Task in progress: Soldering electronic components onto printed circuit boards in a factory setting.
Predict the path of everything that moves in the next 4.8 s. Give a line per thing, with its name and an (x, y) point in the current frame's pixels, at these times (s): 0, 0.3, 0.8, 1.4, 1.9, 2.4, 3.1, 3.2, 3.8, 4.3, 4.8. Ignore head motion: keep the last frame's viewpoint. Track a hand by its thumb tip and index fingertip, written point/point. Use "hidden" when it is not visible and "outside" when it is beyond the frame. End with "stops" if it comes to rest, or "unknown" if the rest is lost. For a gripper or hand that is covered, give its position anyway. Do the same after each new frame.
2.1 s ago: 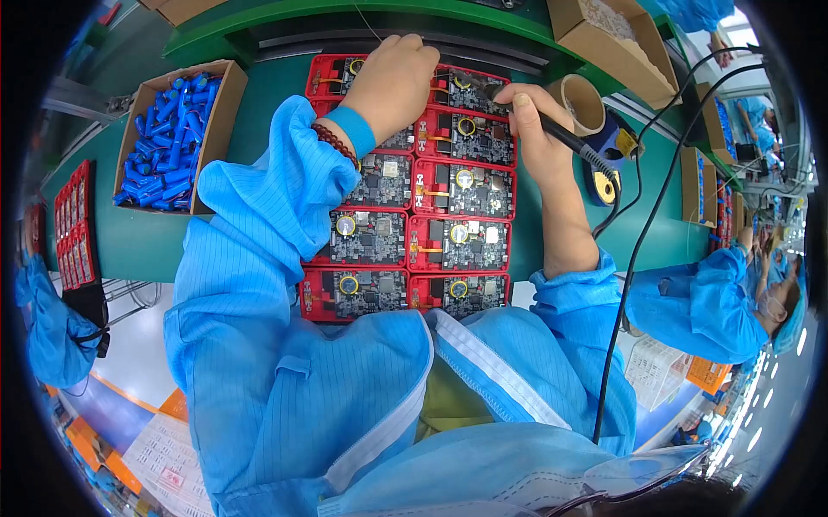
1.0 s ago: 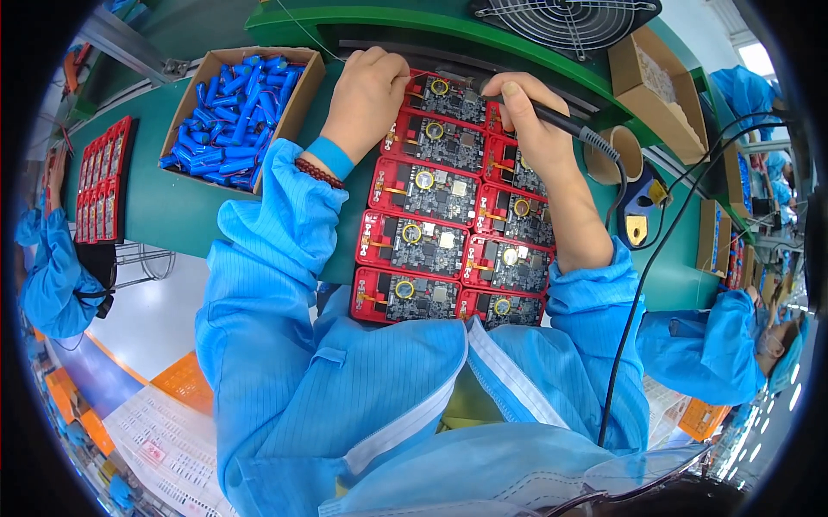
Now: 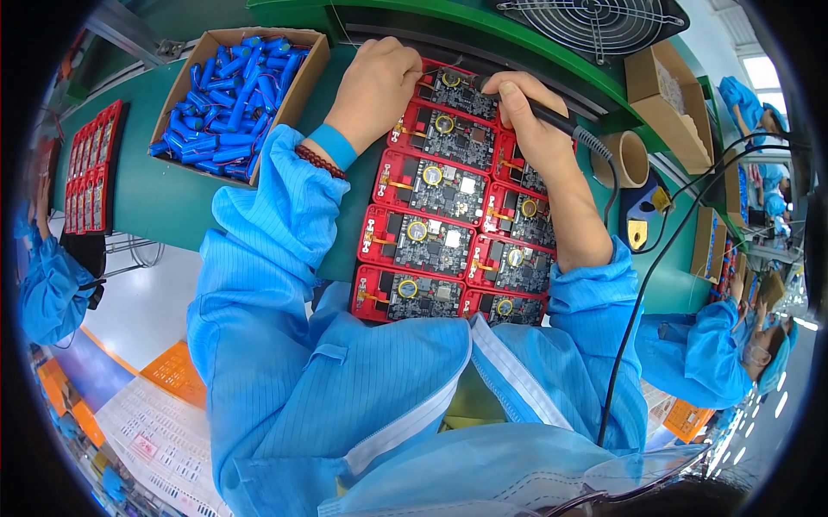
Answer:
black soldering iron: (532, 107) (535, 108) (559, 126) (541, 162) (533, 158) (532, 162) (528, 184) (531, 180) (529, 229) (519, 219) (515, 217)
thin solder wire: (349, 43) (348, 41) (344, 50) (347, 75) (352, 72) (359, 67) (374, 125) (368, 123) (284, 150) (291, 136) (294, 135)
left hand: (413, 71)/(413, 69) (414, 71)/(416, 70) (411, 80)/(412, 75) (407, 120)/(409, 115) (410, 116)/(412, 111) (412, 117)/(414, 110) (450, 193)/(464, 179) (445, 192)/(459, 180) (356, 188)/(356, 182) (358, 179)/(358, 175) (360, 177)/(359, 173)
right hand: (500, 87)/(488, 89) (507, 85)/(490, 86) (535, 104)/(517, 104) (509, 144)/(496, 143) (504, 140)/(489, 137) (504, 144)/(490, 141) (493, 185)/(498, 154) (500, 182)/(504, 155) (507, 228)/(503, 217) (492, 213)/(487, 206) (489, 213)/(485, 206)

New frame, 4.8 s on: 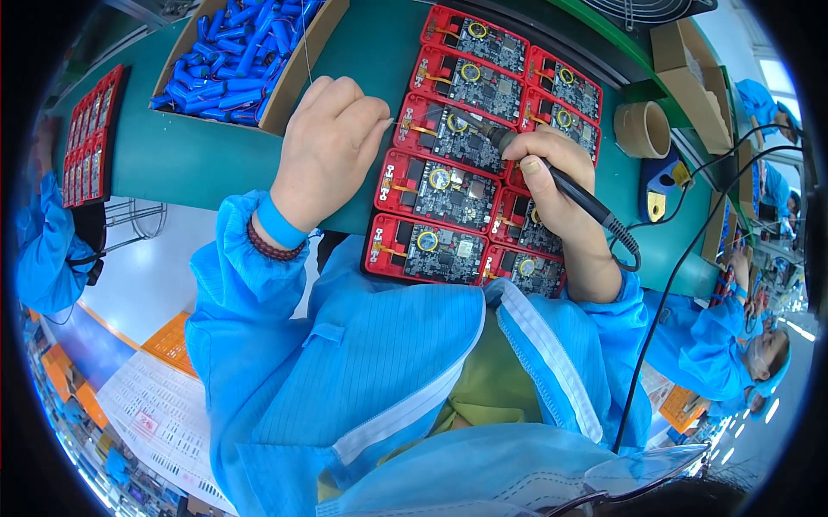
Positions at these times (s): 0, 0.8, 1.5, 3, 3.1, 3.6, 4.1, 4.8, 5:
black soldering iron: (546, 168) (550, 175) (572, 190) (533, 225) (531, 225) (530, 223) (534, 232) (519, 292) (513, 292)
thin solder wire: (310, 75) (322, 71) (306, 89) (303, 130) (303, 131) (307, 131) (310, 130) (301, 187) (300, 186)
left hand: (380, 121)/(380, 115) (389, 122)/(390, 117) (381, 135)/(381, 131) (375, 178)/(375, 173) (377, 180)/(375, 175) unknown
right hand: (519, 162)/(514, 155) (522, 168)/(517, 159) (552, 178)/(542, 170) (515, 232)/(507, 217) (511, 231)/(505, 217) (509, 228)/(502, 213) (516, 241)/(507, 224) (505, 302)/(497, 282) (499, 299)/(492, 280)

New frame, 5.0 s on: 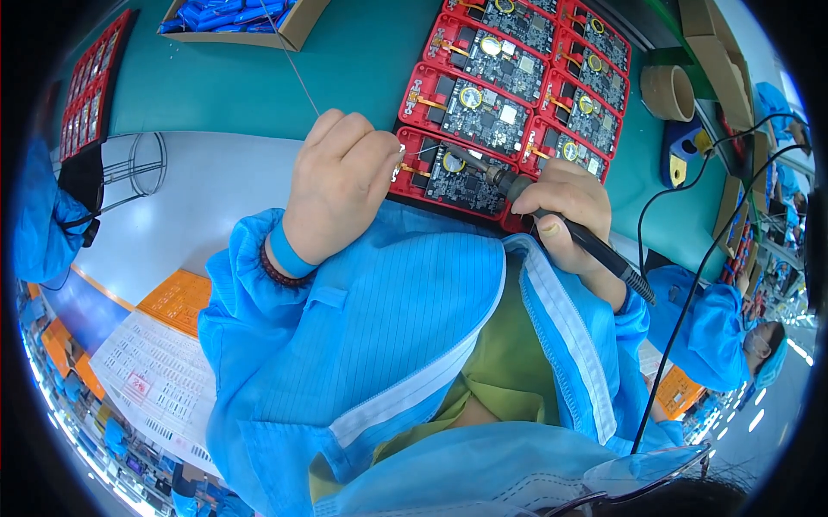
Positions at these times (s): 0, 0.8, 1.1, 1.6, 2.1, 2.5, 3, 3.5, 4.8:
black soldering iron: (550, 218) (548, 221) (594, 219) (569, 228) (550, 219) (634, 224) (673, 224) (666, 210) (634, 212)
thin solder wire: (313, 106) (332, 97) (303, 93) (316, 94) (326, 96) (314, 33) outside stops
left hand: (391, 154)/(392, 150) (404, 157)/(404, 148) (386, 140)/(387, 132) (398, 150)/(400, 146) (399, 157)/(401, 150) (403, 85)/(402, 77) outside outside (580, 178)/(575, 187)
right hand: (536, 223)/(525, 206) (534, 234)/(521, 209) (594, 239)/(568, 211) (562, 239)/(540, 211) (525, 220)/(520, 209) (642, 235)/(608, 199) (693, 256)/(664, 217) (686, 236)/(654, 197) (594, 201)/(628, 191)

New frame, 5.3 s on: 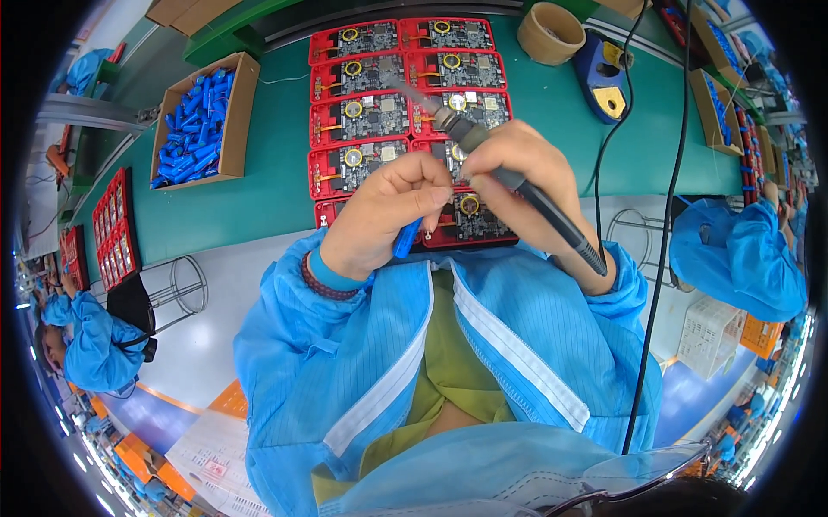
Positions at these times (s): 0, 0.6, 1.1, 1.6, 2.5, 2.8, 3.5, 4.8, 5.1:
black soldering iron: (505, 172) (472, 178) outside (626, 48) (422, 210) (433, 215) (425, 209) (569, 121) (562, 120)
blue battery with leads: (406, 238) hidden hidden hidden hidden hidden hidden (308, 230) (308, 230)
left hand: (447, 193)/(446, 197) (435, 183)/(438, 180) (341, 154)/(340, 158) (319, 197)/(318, 197) unknown
right hand: (475, 185)/(469, 165) (462, 192)/(450, 166) outside (640, 29)/(606, 26) (406, 226)/(405, 215) (416, 230)/(415, 218) (407, 223)/(406, 212) (614, 144)/(562, 110) (604, 136)/(554, 107)

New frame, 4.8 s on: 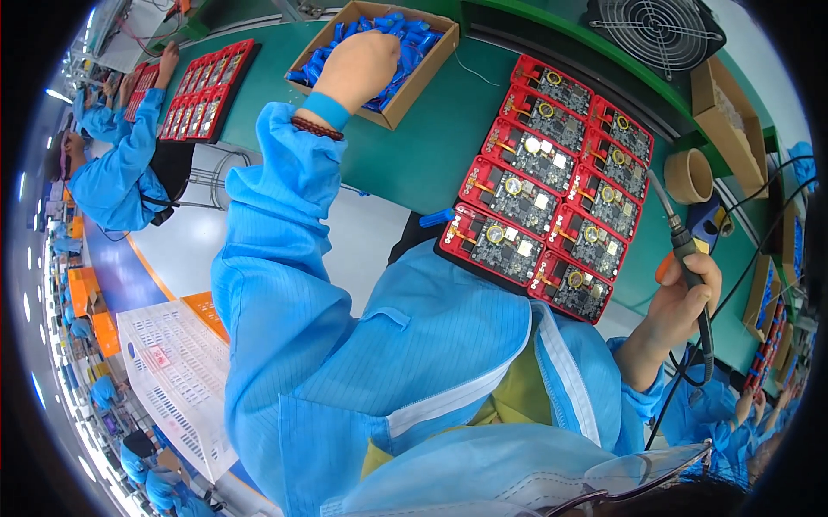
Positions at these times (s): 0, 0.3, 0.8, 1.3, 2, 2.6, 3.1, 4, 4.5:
black soldering iron: (690, 265) (687, 262) (685, 267) (613, 232) (611, 242) (772, 203) (736, 204) (585, 213) (594, 215)
blue battery with leads: hidden hidden hidden hidden (558, 226) (484, 142) hidden hidden hidden
left hand: (399, 51)/(395, 51) (408, 53)/(397, 56) (389, 27)/(391, 33) (569, 227)/(574, 214) (577, 225)/(585, 217) (515, 139)/(511, 139) (493, 158)/(489, 157) (490, 169)/(487, 168) (491, 167)/(486, 166)
right hand: (710, 297)/(687, 253) (707, 289)/(683, 248) (700, 292)/(682, 252) (580, 234)/(603, 204) (593, 234)/(603, 219) (767, 173)/(776, 166) (747, 196)/(728, 181) (567, 209)/(562, 206) (578, 211)/(571, 205)

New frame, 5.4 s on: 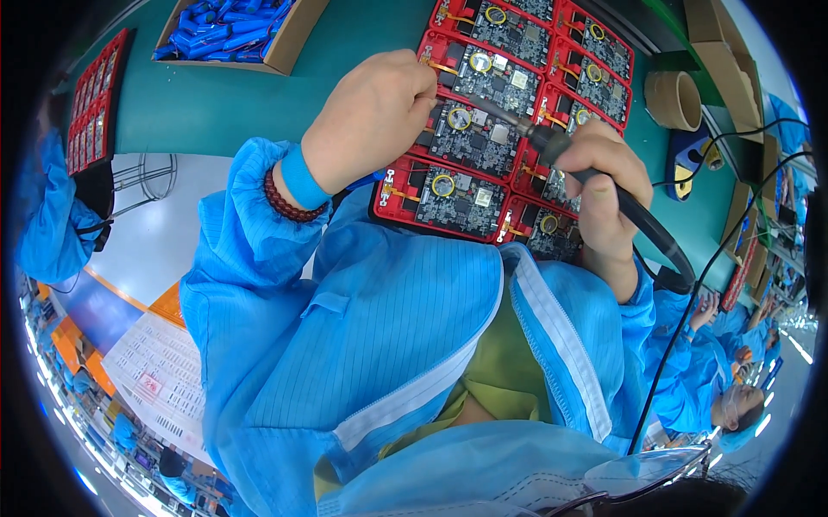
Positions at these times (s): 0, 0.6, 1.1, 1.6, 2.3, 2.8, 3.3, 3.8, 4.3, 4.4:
black soldering iron: (595, 180) (686, 218) (713, 203) (703, 203) (589, 136) (627, 176) (795, 139) (610, 104) (594, 97) (591, 97)
blue battery with leads: (369, 178) (371, 142) (374, 108) (374, 108) (374, 108) (374, 108) (374, 108) (374, 108) hidden hidden
left hand: (429, 94)/(420, 93) (400, 94)/(400, 91) outside outside (532, 117)/(526, 110) (515, 86)/(516, 85) (405, 18)/(397, 22) (444, 39)/(435, 36) (453, 43)/(443, 42) (452, 42)/(442, 42)
right hand: (584, 185)/(564, 161) (687, 234)/(659, 178) (732, 242)/(714, 188) (719, 231)/(695, 177) (556, 124)/(573, 102) (622, 136)/(640, 124) unknown

